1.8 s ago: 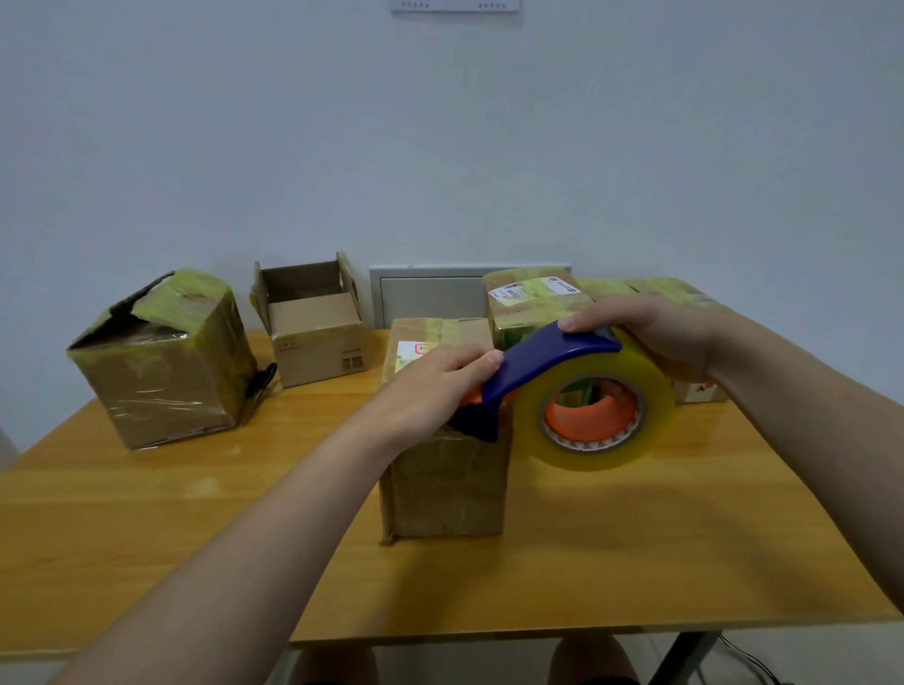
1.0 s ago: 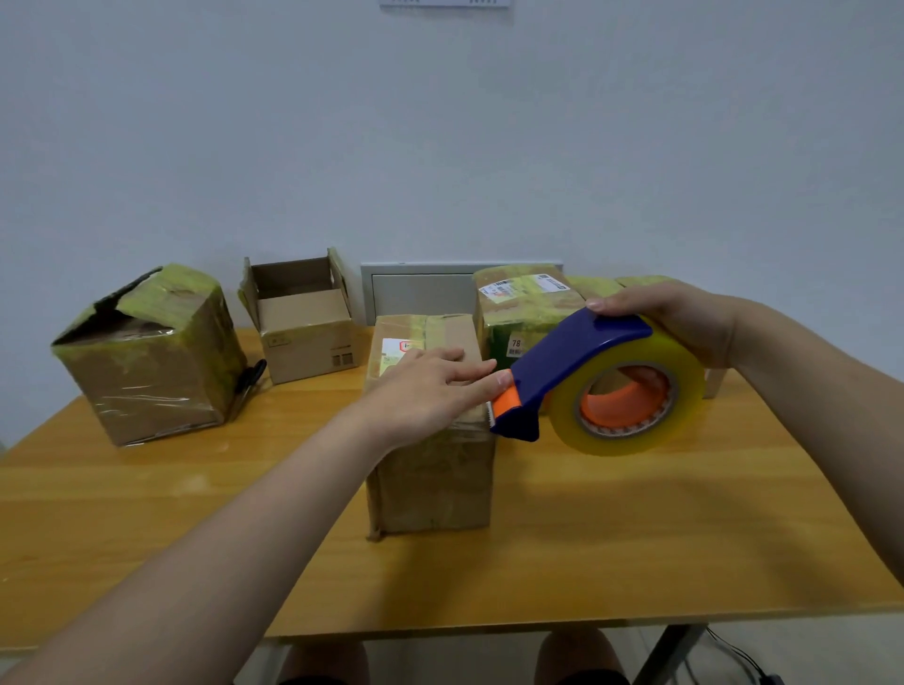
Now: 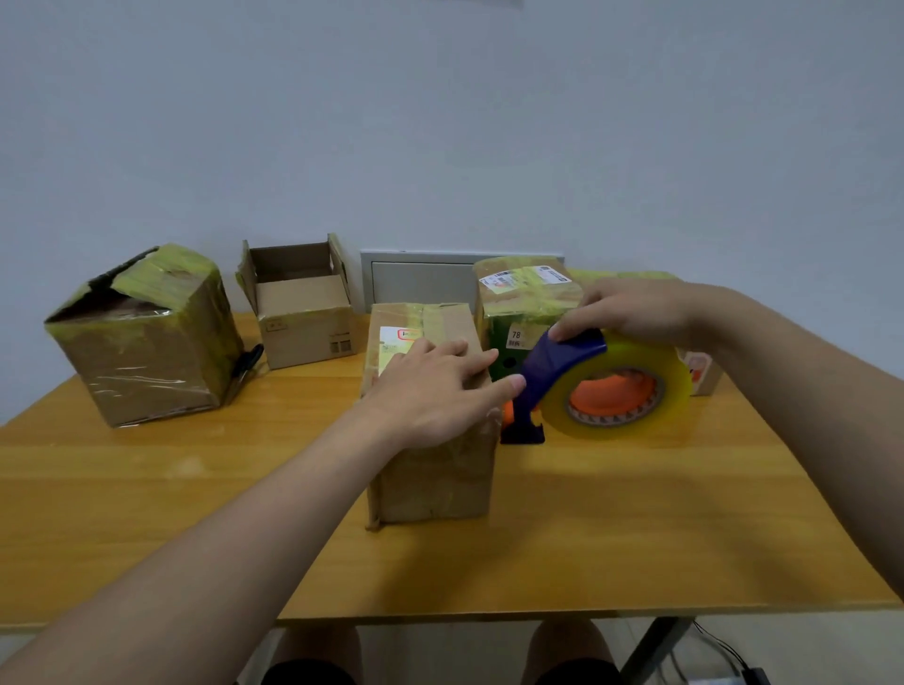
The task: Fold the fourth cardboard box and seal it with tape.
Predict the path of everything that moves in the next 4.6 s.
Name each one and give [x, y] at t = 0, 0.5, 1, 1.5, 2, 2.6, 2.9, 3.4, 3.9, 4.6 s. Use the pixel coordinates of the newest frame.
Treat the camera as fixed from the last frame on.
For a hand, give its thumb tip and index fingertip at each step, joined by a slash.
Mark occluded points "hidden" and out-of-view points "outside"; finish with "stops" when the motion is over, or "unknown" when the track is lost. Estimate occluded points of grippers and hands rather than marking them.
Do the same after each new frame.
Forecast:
blue and orange tape dispenser with tape roll: [599, 379] [499, 293] [446, 278] [448, 283] [450, 282] [450, 285] [455, 285] [459, 282] [492, 278] [444, 269]
tall cardboard box with white and red label: [431, 421] [431, 418] [425, 415] [427, 412] [428, 413] [431, 413] [430, 412] [426, 411] [406, 427] [396, 430]
left hand: [524, 379]/[498, 343] [520, 418]/[480, 370] [468, 409]/[463, 387] [366, 373]/[408, 374] [357, 375]/[371, 338] [358, 370]/[382, 351] [445, 385]/[446, 377] [475, 384]/[462, 397] [482, 403]/[421, 423] [344, 410]/[352, 414]
right hand: [532, 332]/[566, 353] [499, 219]/[514, 283] [454, 258]/[456, 274] [458, 260]/[450, 275] [461, 259]/[452, 277] [459, 261]/[449, 280] [465, 264]/[453, 277] [472, 259]/[461, 273] [516, 250]/[498, 258] [466, 245]/[447, 262]

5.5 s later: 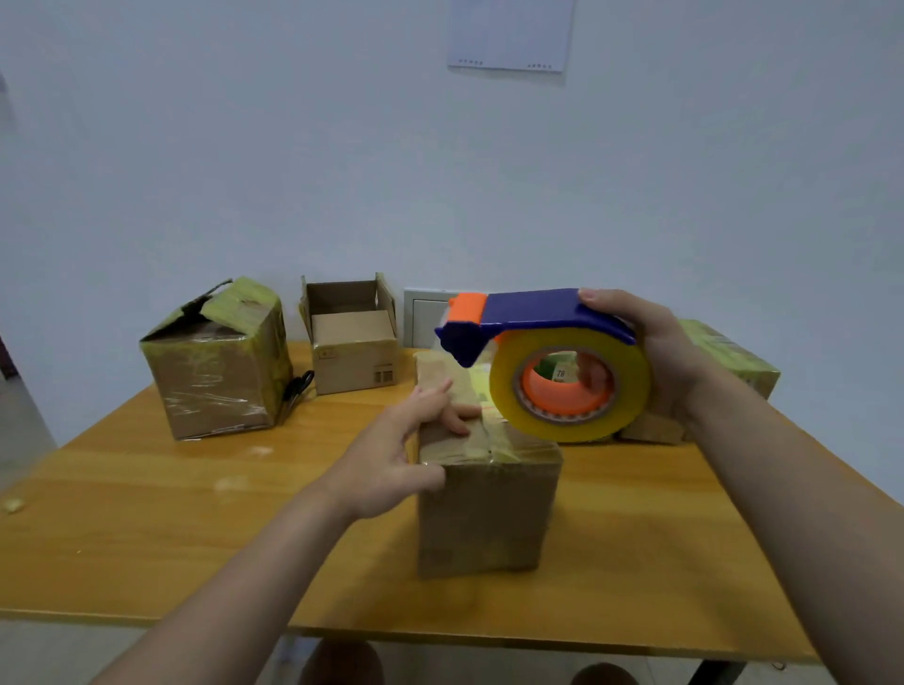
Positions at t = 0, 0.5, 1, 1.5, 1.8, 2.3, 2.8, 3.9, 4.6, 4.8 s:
blue and orange tape dispenser with tape roll: [554, 360] [560, 361] [577, 393] [602, 400] [602, 403] [602, 414] [598, 415] [613, 426] [669, 417] [675, 415]
left hand: [445, 476]/[470, 437] [438, 360]/[453, 365] [429, 399]/[434, 404] [422, 434]/[419, 445] [430, 435]/[421, 444] [424, 450]/[425, 455] [423, 454]/[417, 458] [539, 375]/[546, 398] [585, 418]/[549, 428] [590, 424]/[547, 431]
right hand: [574, 299]/[554, 325] [587, 304]/[551, 326] [610, 341]/[559, 362] [589, 348]/[564, 363] [588, 349]/[565, 370] [585, 357]/[564, 376] [577, 356]/[562, 381] [594, 369]/[583, 392] [637, 365]/[613, 376] [636, 364]/[614, 376]

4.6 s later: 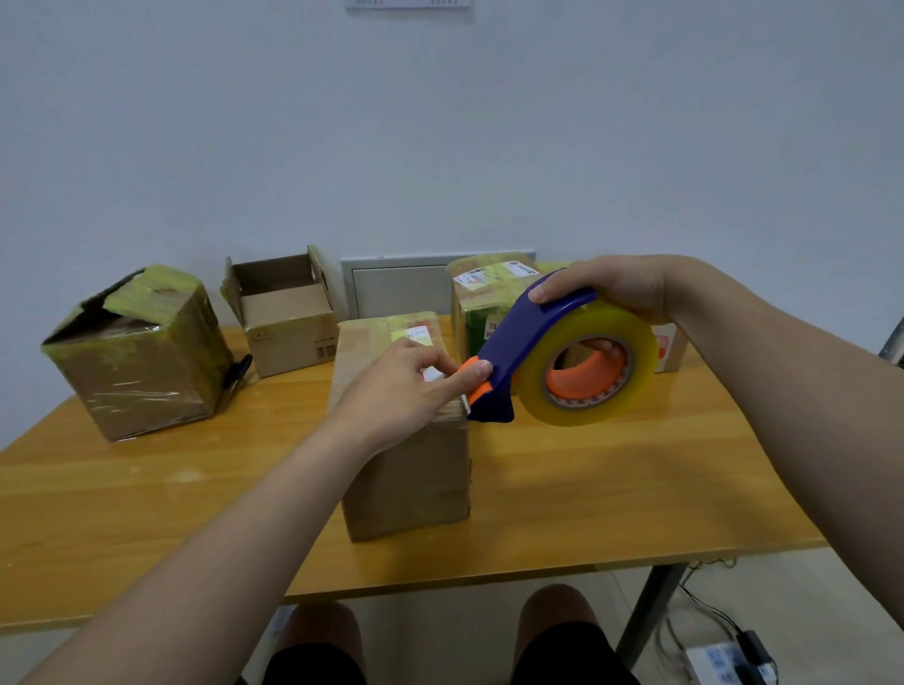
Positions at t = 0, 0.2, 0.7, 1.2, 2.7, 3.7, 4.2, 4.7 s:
blue and orange tape dispenser with tape roll: [569, 353] [575, 351] [569, 348] [569, 345] [415, 267] [379, 287] [400, 285] [409, 282]
left hand: [490, 365]/[467, 380] [495, 369]/[466, 383] [473, 376]/[476, 390] [477, 379]/[475, 388] [491, 442]/[441, 380] [344, 396]/[353, 373] [348, 393]/[366, 348] [434, 399]/[420, 346]
right hand: [528, 307]/[523, 321] [527, 306]/[524, 321] [491, 299]/[510, 315] [488, 299]/[507, 315] [419, 232]/[427, 285] [379, 279]/[384, 311] [399, 268]/[393, 300] [416, 269]/[404, 288]

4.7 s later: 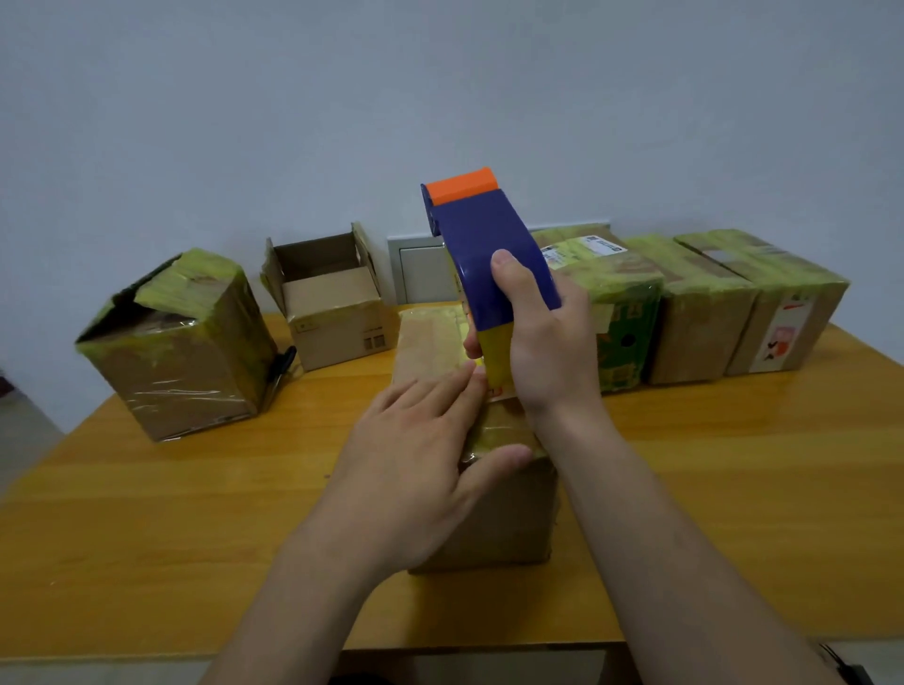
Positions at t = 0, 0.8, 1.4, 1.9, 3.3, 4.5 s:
blue and orange tape dispenser with tape roll: [489, 271] [614, 254] [594, 256] [551, 272] [577, 270] [571, 345]
tall cardboard box with white and red label: [475, 443] [482, 445] [478, 447] [476, 450] [469, 422] [481, 324]
left hand: [532, 438]/[498, 353] [616, 437]/[579, 432] [507, 295]/[498, 287] [530, 318]/[513, 322] [496, 467]/[458, 358] [484, 361]/[446, 329]
right hand: [499, 254]/[481, 278] [636, 222]/[605, 238] [596, 218]/[572, 249] [556, 264]/[530, 295] [576, 290]/[560, 324] [571, 364]/[560, 361]

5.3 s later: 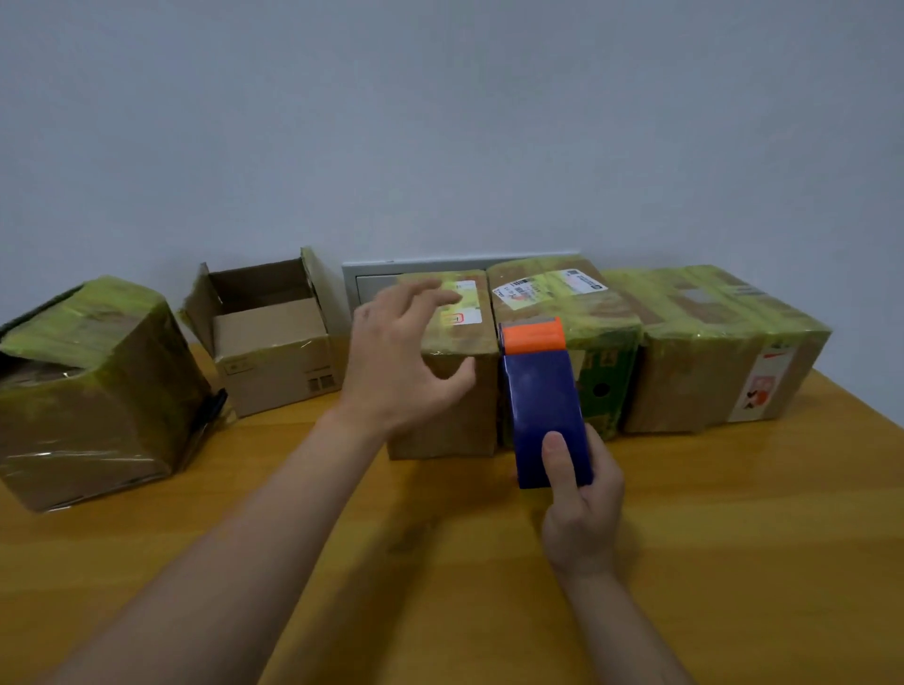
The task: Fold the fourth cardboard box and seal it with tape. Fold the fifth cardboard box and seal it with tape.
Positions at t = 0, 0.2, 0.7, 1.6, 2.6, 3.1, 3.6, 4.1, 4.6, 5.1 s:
blue and orange tape dispenser with tape roll: [544, 407] [566, 387] [589, 372] [444, 370] [354, 403] [428, 426] [464, 456] [491, 361] [373, 473] [363, 452]
tall cardboard box with white and red label: [445, 367] [443, 364] [438, 364] [408, 352] stops
small cardboard box with printed codes: [266, 336] [266, 336] [266, 336] [257, 329] [281, 380] [312, 491] [297, 571] [316, 573] [330, 579] [378, 587]
left hand: [476, 357]/[459, 293] [524, 376]/[521, 308] [526, 367]/[515, 302] [326, 317]/[317, 292] [324, 413]/[311, 382] [350, 557]/[344, 476] [306, 418]/[265, 341] [293, 577]/[233, 492] [298, 458]/[333, 460] [372, 536]/[364, 464]
right hand: [552, 431]/[532, 437] [583, 390]/[550, 406] [614, 304]/[586, 352] [475, 309]/[442, 334] [376, 395]/[351, 410] [482, 394]/[427, 399] [541, 391]/[466, 406] [581, 316]/[528, 307] [417, 396]/[367, 459] [369, 355]/[368, 414]

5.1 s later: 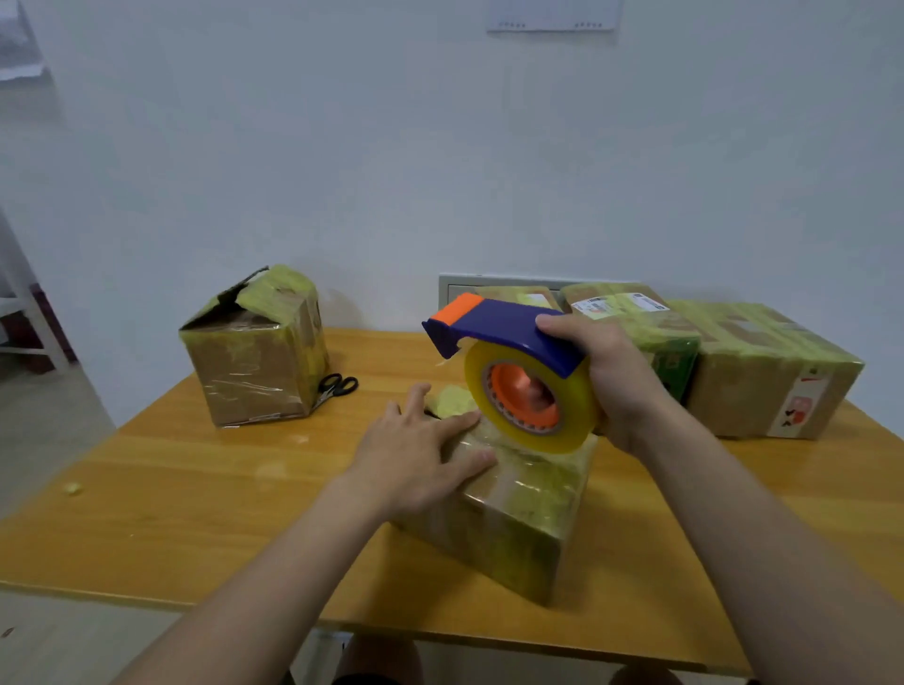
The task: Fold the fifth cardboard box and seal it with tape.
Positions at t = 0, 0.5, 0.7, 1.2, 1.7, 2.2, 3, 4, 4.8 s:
blue and orange tape dispenser with tape roll: [520, 373] [571, 406] [573, 409] [574, 410] [570, 407] [564, 408] [554, 405] [559, 402] [553, 406]
small cardboard box with printed codes: [489, 491] [537, 502] stops
left hand: [494, 449]/[479, 410] [482, 430]/[480, 414] [451, 410]/[473, 387] [485, 406]/[494, 399] [473, 407]/[476, 379] [458, 421]/[456, 400] [450, 428]/[452, 411] [443, 429]/[450, 421] [411, 405]/[425, 396]
right hand: [535, 314]/[522, 352] [582, 348]/[568, 382] [590, 353]/[564, 378] [597, 364]/[567, 377] [586, 355]/[557, 384] [548, 355]/[544, 379] [548, 354]/[534, 375] [535, 357]/[542, 383] [516, 360]/[520, 377]

